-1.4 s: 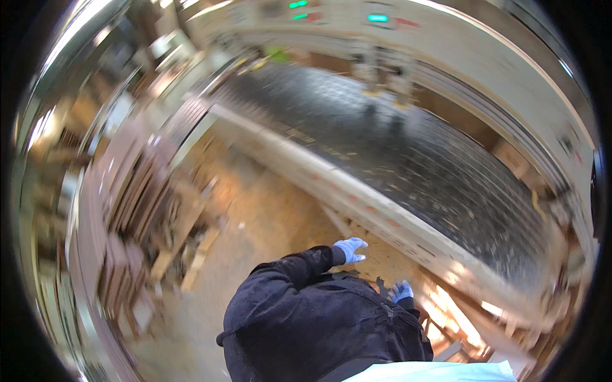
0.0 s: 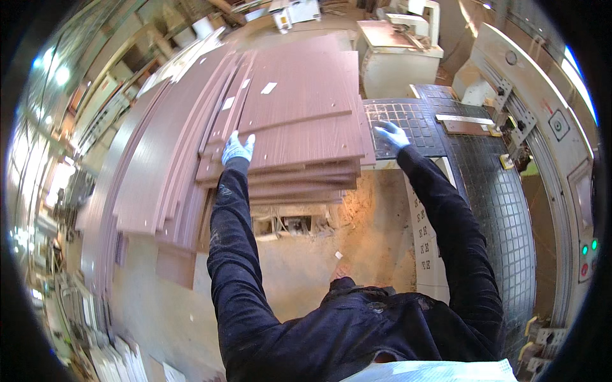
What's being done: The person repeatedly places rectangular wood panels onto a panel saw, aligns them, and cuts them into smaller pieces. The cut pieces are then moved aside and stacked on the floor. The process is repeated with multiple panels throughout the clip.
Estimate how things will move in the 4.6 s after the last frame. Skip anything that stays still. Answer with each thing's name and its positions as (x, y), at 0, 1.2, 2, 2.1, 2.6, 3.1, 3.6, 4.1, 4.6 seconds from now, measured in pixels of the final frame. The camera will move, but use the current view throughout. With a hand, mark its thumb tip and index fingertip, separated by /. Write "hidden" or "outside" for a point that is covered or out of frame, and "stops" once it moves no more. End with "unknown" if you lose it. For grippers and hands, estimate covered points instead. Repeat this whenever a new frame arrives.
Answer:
large square brown panel: (298, 89) (479, 297) (488, 348) (489, 351) (500, 345) (505, 344) stops
left hand: (251, 140)/(232, 135) (439, 283)/(447, 278) (444, 343)/(465, 336) (441, 344)/(462, 341) (468, 332)/(484, 329) (469, 337)/(487, 329) (465, 272)/(473, 256) (450, 163)/(444, 148) (450, 142)/(441, 127)
right hand: (371, 130)/(373, 126) (461, 364)/(464, 358) (445, 377)/outside (443, 373)/(451, 381) (462, 368)/(470, 374) (517, 363)/(520, 365) unknown

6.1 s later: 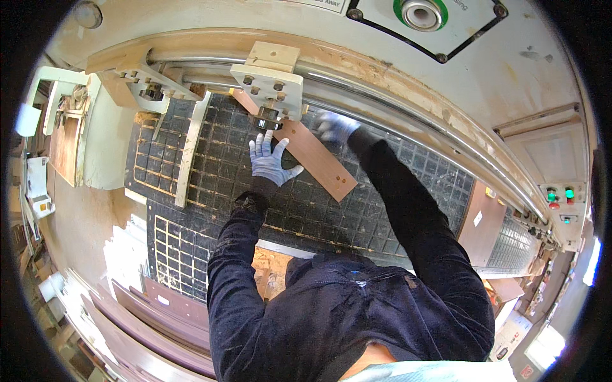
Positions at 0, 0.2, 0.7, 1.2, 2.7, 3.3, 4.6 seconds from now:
large square brown panel: (482, 225) (482, 225) (482, 225) (482, 225) (482, 225) (482, 225) (479, 245)
short narrow brown slat: (301, 145) (303, 144) (318, 106) (314, 86) stops
left hand: (299, 169)/(286, 140) (305, 166)/(292, 135) (296, 102)/(283, 86) (257, 113)/(231, 94) (401, 245)/(403, 225) (438, 257)/(450, 246) (444, 279)/(457, 267)
right hand: (325, 121)/(320, 122) (366, 107)/(365, 105) (396, 162)/(396, 152) (386, 210)/(389, 202) (412, 308)/(415, 304) (418, 307)/(419, 303) (488, 234)/(496, 228)

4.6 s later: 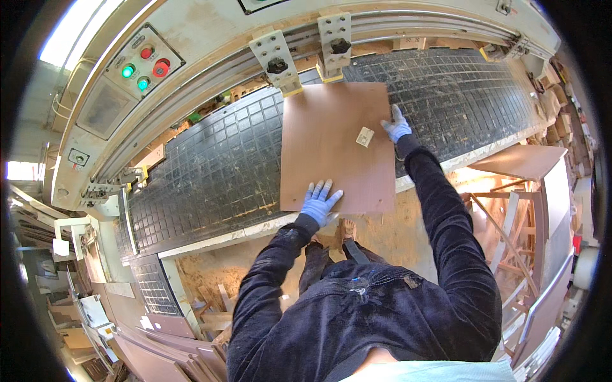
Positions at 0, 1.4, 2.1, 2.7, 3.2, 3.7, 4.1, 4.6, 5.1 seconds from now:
large square brown panel: (338, 146) (316, 114) stops
medium rectangular brown board: (170, 325) (170, 325) (170, 325) (170, 325) (170, 325) (170, 325) (171, 327) (163, 296) (143, 297)
left hand: (338, 216)/(341, 192) (285, 22)/(271, 3) (314, 15)/outside (309, 175)/(294, 159) (247, 295)/(238, 295) (208, 322)/(217, 324) (195, 332)/(201, 324) (199, 286)/(203, 283) (164, 289)/(166, 285)
right hand: (380, 123)/(391, 109) (388, 210)/(388, 205) (388, 203)/(387, 197) (367, 214)/(365, 210) (289, 245)/(288, 240) (255, 272)/(254, 266) (231, 247)/(231, 243) (217, 236)/(219, 231) (208, 238)/(209, 234)

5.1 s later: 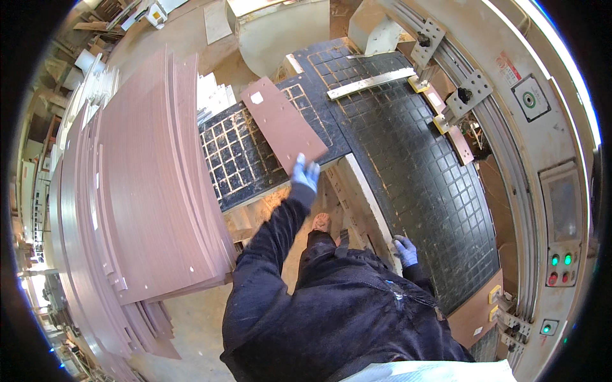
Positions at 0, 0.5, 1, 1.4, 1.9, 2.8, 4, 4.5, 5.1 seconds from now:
short narrow brown slat: (448, 122) (448, 122) (448, 122) (448, 122) (448, 122) (448, 122) (449, 146) (440, 228) (426, 234)
medium rectangular brown board: (283, 126) (320, 160) (388, 179) (397, 194) (389, 198) (379, 193) (411, 129) (435, 124) (451, 134)
left hand: (301, 160)/(304, 158) (354, 217)/(355, 217) (286, 163)/(279, 144) (269, 95)/(262, 86) (283, 85)/(276, 79) (296, 56)/(282, 44) (396, 159)/(407, 142) (434, 137)/(439, 128) (514, 122)/(526, 105)
right hand: (395, 242)/(395, 237) (360, 191)/(354, 189) (431, 223)/(421, 219) (434, 236)/(425, 236) (427, 239)/(421, 239) (422, 237)/(418, 238) (444, 177)/(461, 169) (400, 255)/(424, 263) (403, 256)/(417, 263)

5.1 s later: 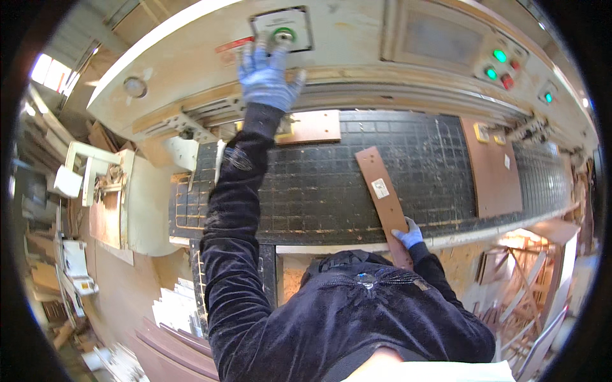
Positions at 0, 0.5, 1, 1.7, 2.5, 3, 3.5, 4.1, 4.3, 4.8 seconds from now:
large square brown panel: (492, 169) (492, 169) (492, 169) (492, 169) (492, 169) (492, 169) (493, 170) (499, 218) (520, 239) (548, 276)
short narrow brown slat: (384, 203) (387, 252) (450, 301) (450, 315) (508, 320) (508, 320) (508, 320) (508, 320) (508, 320) hidden
left hand: (303, 70)/(286, 43) (358, 140)/(351, 114) (440, 275)/(451, 264) (472, 271)/(479, 264) (470, 251)/(470, 239) (472, 221)/(472, 206) (470, 214)/(470, 204) (469, 268)/(473, 260) (504, 266)/(509, 253) (522, 261)/(525, 254)
right hand: (393, 231)/(408, 216) (403, 277)/(407, 274) (449, 322)/(454, 320) (468, 325)/(466, 322) (491, 282)/(487, 280) (494, 283)/(492, 281) (493, 275)/(490, 274) (497, 253)/(492, 250) (518, 273)/(517, 268) (547, 293)/(545, 291)

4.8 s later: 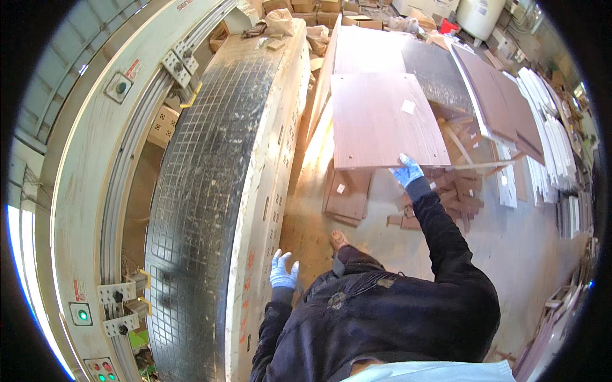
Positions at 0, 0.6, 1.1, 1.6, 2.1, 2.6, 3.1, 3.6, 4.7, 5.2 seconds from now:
large square brown panel: (384, 119) (382, 53) (382, 53) (382, 53) (382, 53) (382, 53) (382, 53) (382, 53) hidden hidden
long narrow brown slat: hidden hidden hidden hidden hidden outside (212, 340) (187, 323) stops
left hand: (296, 264)/(288, 255) (295, 287)/(279, 288) outside outside outside outside outside outside outside outside
right hand: (402, 156)/(400, 154) (353, 115)/(350, 111) (299, 281)/(302, 280) (304, 320)/(303, 314) (299, 359)/(301, 356) outside (232, 339)/(221, 324) (212, 325)/(200, 312) (94, 293)/(86, 287) (192, 372)/(192, 370)

